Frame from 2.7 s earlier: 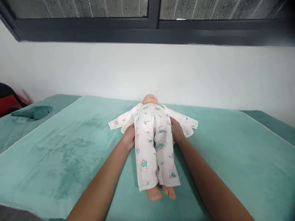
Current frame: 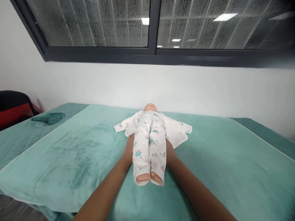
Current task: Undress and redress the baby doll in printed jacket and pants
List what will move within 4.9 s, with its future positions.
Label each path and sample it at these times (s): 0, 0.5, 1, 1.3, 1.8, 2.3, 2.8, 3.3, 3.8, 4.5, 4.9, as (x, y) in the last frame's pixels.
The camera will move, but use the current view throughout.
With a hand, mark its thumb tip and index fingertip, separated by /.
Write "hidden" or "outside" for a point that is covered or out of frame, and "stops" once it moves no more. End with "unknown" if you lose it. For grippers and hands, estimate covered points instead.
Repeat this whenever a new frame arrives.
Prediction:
white printed baby jacket: (151, 120) (151, 120) (151, 120) (151, 120) (152, 124) (150, 124) (148, 127) (147, 128) (148, 127) (149, 128) (150, 130)
white printed baby pants: (150, 150) (155, 150) (155, 151) (153, 161) stops

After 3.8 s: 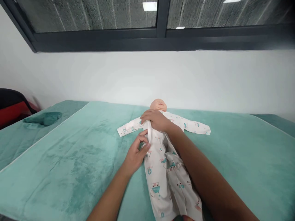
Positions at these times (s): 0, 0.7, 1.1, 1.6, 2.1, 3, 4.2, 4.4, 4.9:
left hand: (150, 143)/(148, 145) (169, 154)/(168, 157) (151, 120)/(154, 124) (159, 110)/(160, 111) (160, 107)/(161, 108) (162, 108)/(161, 109) (160, 109)/(159, 107) (160, 109)/(158, 107) (157, 110)/(160, 112)
right hand: (148, 122)/(142, 124) (168, 112)/(168, 113) (161, 114)/(166, 115) (167, 109)/(166, 111) (165, 109)/(165, 111) (164, 111)/(163, 111) (163, 113)/(161, 113) (162, 112)/(161, 113) (166, 111)/(164, 110)

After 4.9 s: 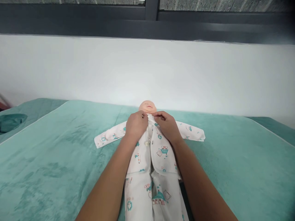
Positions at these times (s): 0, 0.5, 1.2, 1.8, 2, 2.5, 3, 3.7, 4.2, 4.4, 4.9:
left hand: (145, 117)/(149, 119) (143, 115)/(149, 116) (148, 130)/(147, 134) (151, 123)/(147, 129) (151, 122)/(149, 126) (152, 124)/(152, 127) (155, 127)/(150, 127) (149, 135)/(148, 134) (151, 148)/(145, 153) (152, 147)/(146, 153) (156, 143)/(149, 151)
right hand: (156, 118)/(153, 116) (155, 118)/(153, 116) (152, 133)/(157, 136) (156, 132)/(157, 138) (156, 128)/(158, 134) (155, 128)/(154, 128) (150, 134)/(150, 130) (149, 135)/(152, 129) (151, 150)/(160, 156) (155, 144)/(161, 154) (158, 140)/(161, 149)

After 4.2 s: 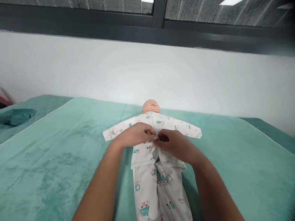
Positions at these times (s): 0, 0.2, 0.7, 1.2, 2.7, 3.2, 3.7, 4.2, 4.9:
left hand: (157, 138)/(152, 142) (159, 136)/(153, 142) (162, 133)/(156, 140) (162, 132)/(157, 139) (162, 137)/(159, 140) (163, 136)/(158, 139) (162, 137)/(156, 143) (158, 142)/(156, 149) (155, 169)/(157, 171)
right hand: (156, 140)/(164, 146) (160, 135)/(165, 143) (163, 132)/(165, 140) (162, 131)/(166, 140) (159, 141)/(164, 137) (158, 141)/(164, 138) (162, 134)/(161, 138) (167, 131)/(166, 138) (191, 200)/(189, 201)

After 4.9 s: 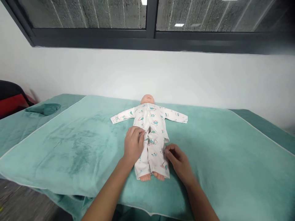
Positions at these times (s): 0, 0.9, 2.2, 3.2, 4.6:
left hand: (144, 134)/(146, 136) (138, 176)/(141, 174) (133, 179)/(141, 178) (134, 130)/(135, 133) (130, 121)/(131, 119)
right hand: (166, 151)/(166, 153) (181, 180)/(181, 181) (164, 181)/(156, 184) (162, 121)/(162, 127) (164, 118)/(165, 125)

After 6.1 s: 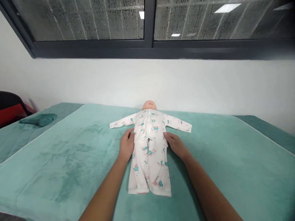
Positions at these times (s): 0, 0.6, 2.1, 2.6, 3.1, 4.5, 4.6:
left hand: (133, 132)/(135, 129) (119, 129)/(119, 123) (73, 151)/(70, 143) (46, 161)/(44, 154) unknown
right hand: (166, 133)/(166, 140) (186, 131)/(188, 127) unknown

